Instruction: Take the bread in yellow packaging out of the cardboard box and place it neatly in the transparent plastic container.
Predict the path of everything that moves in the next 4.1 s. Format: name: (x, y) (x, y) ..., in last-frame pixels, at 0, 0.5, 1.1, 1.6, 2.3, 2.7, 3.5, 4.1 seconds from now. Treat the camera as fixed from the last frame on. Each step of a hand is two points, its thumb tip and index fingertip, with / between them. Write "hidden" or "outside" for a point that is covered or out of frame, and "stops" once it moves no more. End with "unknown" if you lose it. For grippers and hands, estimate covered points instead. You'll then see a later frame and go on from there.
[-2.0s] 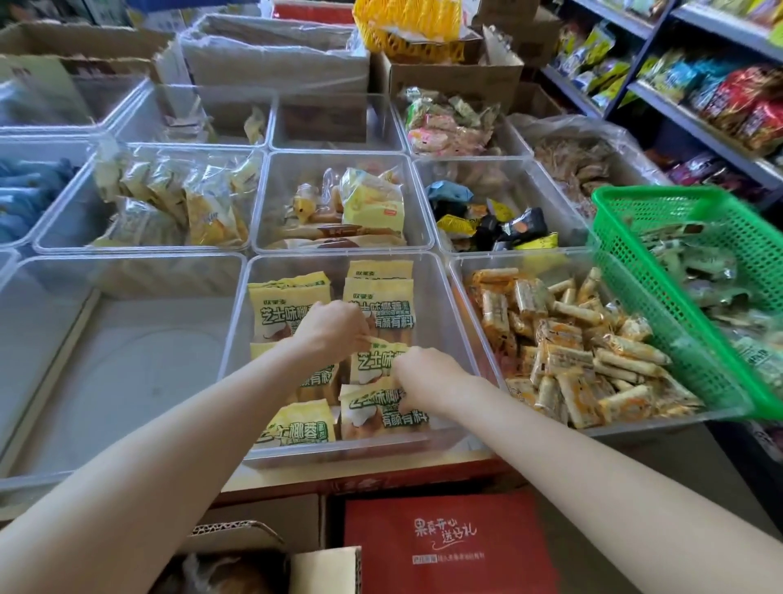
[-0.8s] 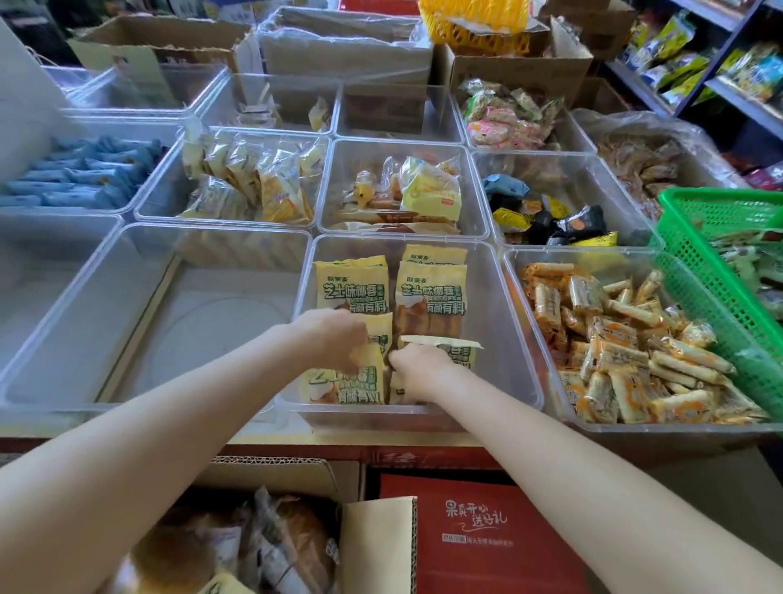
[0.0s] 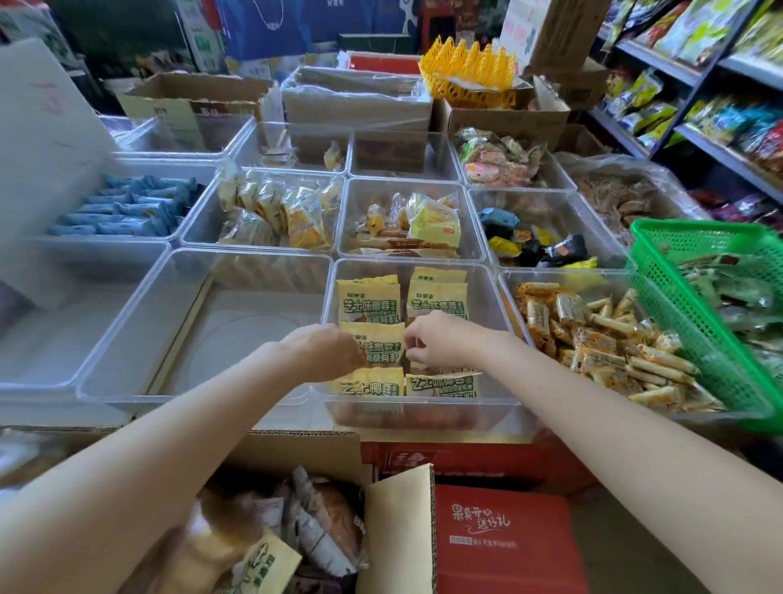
yellow bread packet: (226, 551) (226, 551) (289, 543) (365, 260) (403, 221) (380, 247) (376, 266) (369, 275)
left hand: (357, 353)/(350, 358) (215, 500)/(228, 496) (223, 548)/(261, 465) (327, 248)/(300, 260) (358, 259)/(357, 265) (352, 301)/(355, 305) (357, 313)/(358, 311) (358, 285)/(338, 267)
right hand: (406, 349)/(412, 355) (264, 528)/(270, 511) (258, 505)/(254, 502) (346, 216)/(354, 180) (425, 205)/(419, 208) (404, 229)/(397, 228) (394, 246)/(396, 246) (382, 255)/(381, 255)

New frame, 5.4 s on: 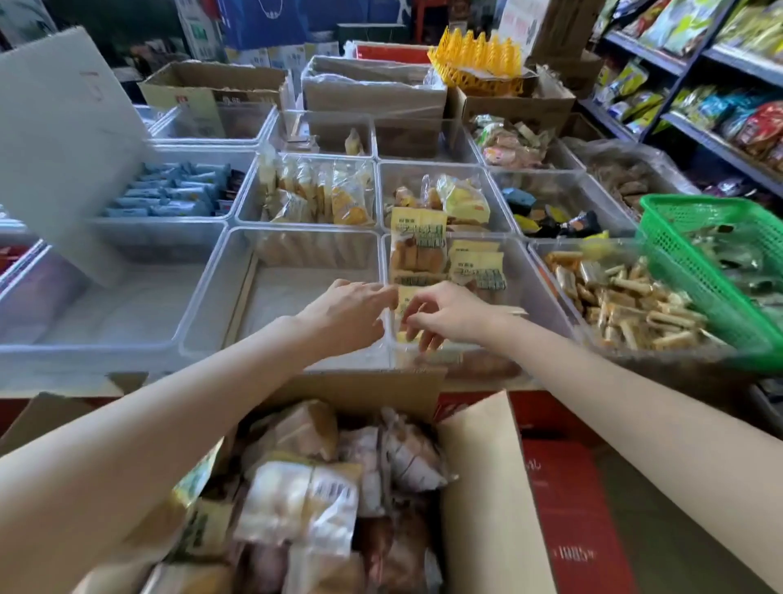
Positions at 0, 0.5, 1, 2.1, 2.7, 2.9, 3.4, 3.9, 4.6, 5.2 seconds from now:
yellow bread packet: (300, 502) (292, 509) (374, 345) (441, 179) (421, 256) (419, 254) (415, 247) stops
yellow bread packet: hidden (174, 498) (174, 498) (174, 498) (174, 498) (174, 498) (174, 498) (174, 498) (225, 342) (373, 217)
left hand: (384, 310)/(397, 296) (263, 510)/(300, 453) (361, 268)/(358, 274) (411, 210)/(416, 213) (395, 273)/(389, 260) (392, 279)/(387, 247) (377, 274)/(375, 255) (311, 364)/(327, 363) (150, 361)/(176, 305) (329, 213)/(326, 219)
right hand: (410, 317)/(403, 323) (318, 485)/(329, 472) (390, 282)/(404, 291) (463, 196)/(463, 196) (439, 247)/(433, 245) (438, 239)/(438, 246) (447, 246)/(444, 247) (324, 417)/(324, 402) (178, 287)/(156, 275) (441, 123)/(436, 136)

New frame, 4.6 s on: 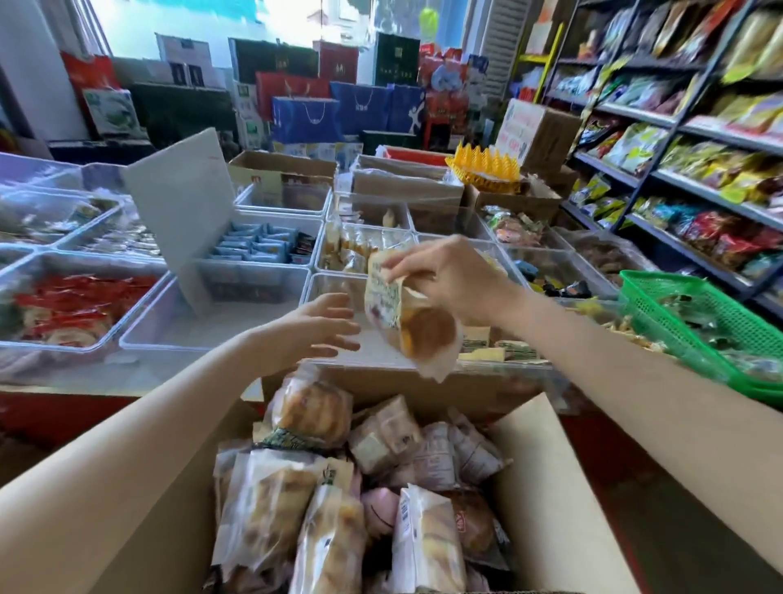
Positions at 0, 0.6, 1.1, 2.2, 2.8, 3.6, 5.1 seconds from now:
yellow bread packet: (412, 316) (468, 259) (487, 295) (468, 324) (468, 324) (468, 324) hidden
yellow bread packet: (269, 508) (269, 508) (269, 508) (269, 508) (269, 508) (269, 508) (489, 324)
left hand: (359, 329)/(361, 302) (436, 258)/(437, 261) (468, 296)/(465, 298) (427, 325)/(428, 313) (305, 472)/(300, 457) (311, 434)/(318, 431) (475, 306)/(463, 308)
right hand: (401, 281)/(388, 275) (509, 211)/(499, 218) (492, 294)/(497, 286) (446, 324)/(444, 331) (312, 468)/(321, 458) (336, 457)/(335, 445) (494, 299)/(493, 307)

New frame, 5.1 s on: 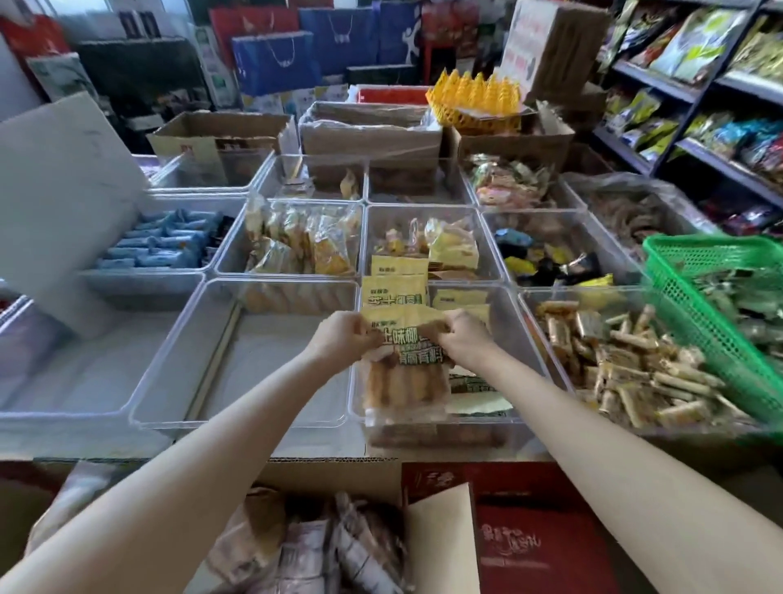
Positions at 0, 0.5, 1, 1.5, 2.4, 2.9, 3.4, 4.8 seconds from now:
yellow bread packet: hidden hidden (392, 347) (400, 333) (398, 342) stops
yellow bread packet: (404, 365) (397, 384) (396, 390) (383, 395) (393, 395) stops
yellow bread packet: outside outside outside outside outside outside (307, 483) (457, 274)
left hand: (383, 338)/(372, 338) (382, 397)/(373, 343) (355, 350)/(381, 331) (379, 309)/(375, 317) (189, 530)/(208, 528) outside (268, 457)/(254, 468) (427, 312)/(433, 291)
right hand: (414, 325)/(420, 331) (400, 398)/(400, 352) (400, 405)/(402, 349) (397, 408)/(394, 371) (221, 579)/(235, 570) outside (282, 415)/(276, 427) (466, 260)/(466, 262)

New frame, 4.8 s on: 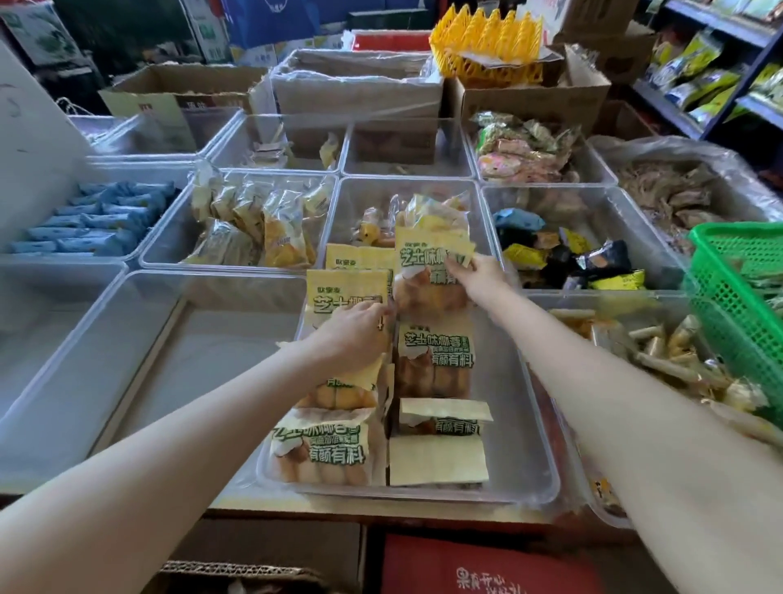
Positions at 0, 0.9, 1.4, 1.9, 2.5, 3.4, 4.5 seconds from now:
yellow bread packet: outside outside outside outside (45, 532) (451, 310) (352, 428)
left hand: (380, 328)/(394, 297) (378, 344)/(397, 318) outside outside outside/(31, 583) (353, 374)/(374, 348) (243, 450)/(283, 435)
right hand: (443, 254)/(445, 255) (431, 312)/(427, 313) outside outside (113, 330)/(181, 419) (470, 284)/(474, 303) (302, 372)/(304, 354)

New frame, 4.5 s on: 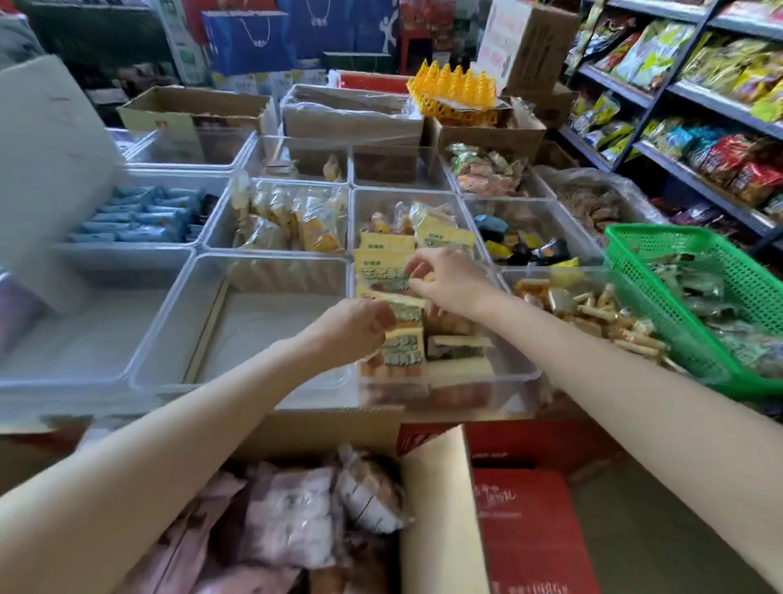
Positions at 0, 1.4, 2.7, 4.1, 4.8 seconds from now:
yellow bread packet: hidden (222, 340) (456, 313) stops
yellow bread packet: outside outside hidden outside (394, 229)
left hand: (380, 324)/(396, 320) (220, 283)/(228, 233) (431, 319)/(447, 325) (98, 562)/(111, 517) (341, 230)/(323, 236)
right hand: (412, 279)/(406, 274) (271, 334)/(280, 330) (480, 295)/(483, 300) (69, 538)/(64, 545) (430, 225)/(425, 252)

